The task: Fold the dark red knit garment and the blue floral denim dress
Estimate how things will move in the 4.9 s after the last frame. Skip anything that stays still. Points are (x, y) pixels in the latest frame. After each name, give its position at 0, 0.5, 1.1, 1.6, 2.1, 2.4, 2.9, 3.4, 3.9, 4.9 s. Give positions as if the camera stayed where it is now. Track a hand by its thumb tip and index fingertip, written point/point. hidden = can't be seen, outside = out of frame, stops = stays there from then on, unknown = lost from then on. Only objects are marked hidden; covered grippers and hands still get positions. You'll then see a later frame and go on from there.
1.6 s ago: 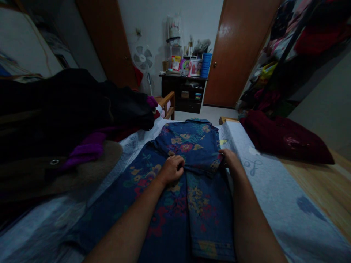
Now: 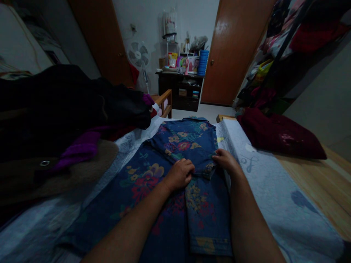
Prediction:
blue floral denim dress: (182, 191) (181, 193) (182, 195) (181, 195) (182, 195) (182, 196) (182, 196) (182, 196) (177, 182) (178, 181)
left hand: (190, 174)/(194, 174) (194, 172)/(197, 171) (196, 175)/(199, 175) (199, 177)/(201, 171) (197, 174)/(202, 172) (196, 174)/(199, 174) (196, 177)/(198, 175) (191, 176)/(198, 172) (174, 156)/(173, 150) (150, 142)/(150, 139)

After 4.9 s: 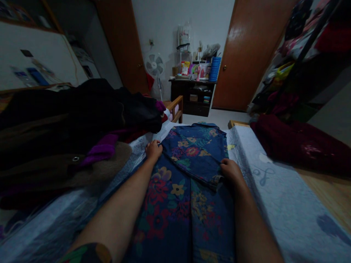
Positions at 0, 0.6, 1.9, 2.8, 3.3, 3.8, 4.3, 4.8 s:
left hand: (160, 146)/(160, 143) (161, 143)/(162, 142) (156, 169)/(160, 159) (150, 173)/(150, 164) (138, 178)/(137, 169) (142, 187)/(144, 172) (156, 173)/(161, 165) (159, 153)/(159, 147)
right hand: (222, 167)/(219, 167) (223, 166)/(219, 167) (220, 167)/(220, 167) (218, 168)/(218, 167) (220, 168)/(221, 166) (225, 167)/(231, 158) (207, 154)/(209, 149) (193, 160)/(194, 152)

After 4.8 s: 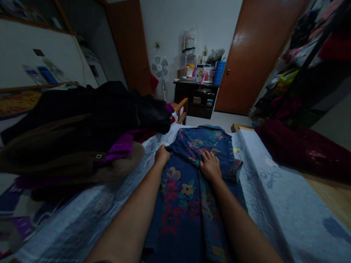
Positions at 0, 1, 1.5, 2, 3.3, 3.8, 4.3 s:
left hand: (168, 153)/(167, 148) (183, 154)/(185, 149) (185, 154)/(184, 148) (185, 154)/(183, 148) (191, 163)/(201, 157) (194, 160)/(200, 158) (192, 157)/(192, 151)
right hand: (201, 161)/(202, 153) (201, 162)/(210, 154) (206, 146)/(208, 146) (213, 146)/(211, 145) (220, 146)/(219, 151) (221, 147)/(220, 148) (202, 147)/(199, 146)

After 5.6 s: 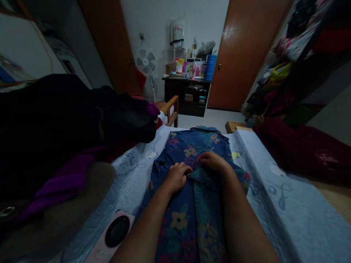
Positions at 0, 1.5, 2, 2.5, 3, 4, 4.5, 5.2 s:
left hand: (184, 176)/(192, 173) (200, 186)/(206, 182) (200, 186)/(206, 183) (200, 186)/(205, 183) (200, 185)/(204, 182) (184, 171)/(182, 162) (191, 175)/(183, 162) (191, 175)/(188, 164)

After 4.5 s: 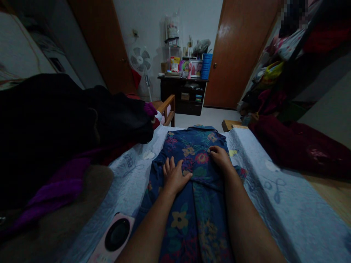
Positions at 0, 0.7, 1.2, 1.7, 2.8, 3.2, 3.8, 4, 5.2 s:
left hand: (190, 174)/(182, 161) (190, 174)/(187, 163) (184, 171)/(178, 159) (184, 170)/(178, 159) (180, 169)/(175, 161) stops
right hand: (211, 152)/(208, 149) (205, 151)/(202, 149) (194, 155)/(188, 150) (182, 154)/(177, 147) (172, 144)/(174, 139) (171, 143)/(172, 138) (183, 141)/(186, 137) (185, 143)/(185, 138) (181, 136)/(184, 134)

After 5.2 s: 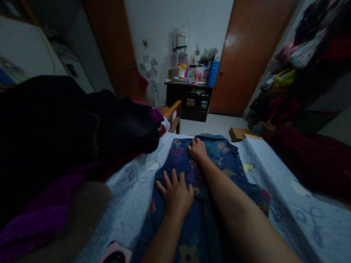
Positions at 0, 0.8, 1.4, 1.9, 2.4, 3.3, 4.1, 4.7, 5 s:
right hand: (188, 145)/(192, 143) (187, 146)/(191, 141) (187, 146)/(190, 140) (180, 148)/(178, 143) (185, 145)/(186, 140) (198, 145)/(201, 142) (202, 152)/(207, 146) (214, 147)/(218, 146) (211, 146)/(218, 145)

